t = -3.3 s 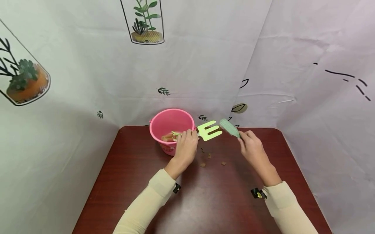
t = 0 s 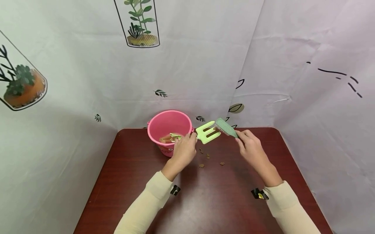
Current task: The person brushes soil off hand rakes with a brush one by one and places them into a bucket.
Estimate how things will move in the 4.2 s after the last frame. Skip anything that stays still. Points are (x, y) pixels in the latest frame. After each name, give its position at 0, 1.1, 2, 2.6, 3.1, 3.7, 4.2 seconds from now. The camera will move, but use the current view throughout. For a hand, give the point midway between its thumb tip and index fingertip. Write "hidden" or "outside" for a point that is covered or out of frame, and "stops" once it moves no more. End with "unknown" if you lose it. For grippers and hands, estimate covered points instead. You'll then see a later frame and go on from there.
mint green brush: (229, 130) (212, 139) (221, 134) (228, 131) (213, 138) (217, 137) (230, 135)
right hand: (235, 136) (217, 144) (227, 140) (233, 137) (218, 143) (222, 143) (234, 141)

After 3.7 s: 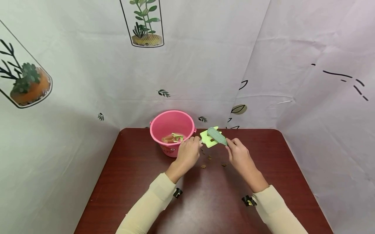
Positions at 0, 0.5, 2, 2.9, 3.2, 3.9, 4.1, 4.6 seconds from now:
light green hand rake: (204, 138) (201, 138) (173, 130) (176, 137) stops
mint green brush: (219, 138) (232, 136) (237, 144) (235, 147) (235, 147) (237, 146) stops
left hand: (197, 145) (193, 145) (166, 134) (169, 136) (168, 135) (170, 135) (169, 136) (169, 128)
right hand: (225, 144) (237, 142) (242, 150) (240, 153) (241, 153) (242, 152) stops

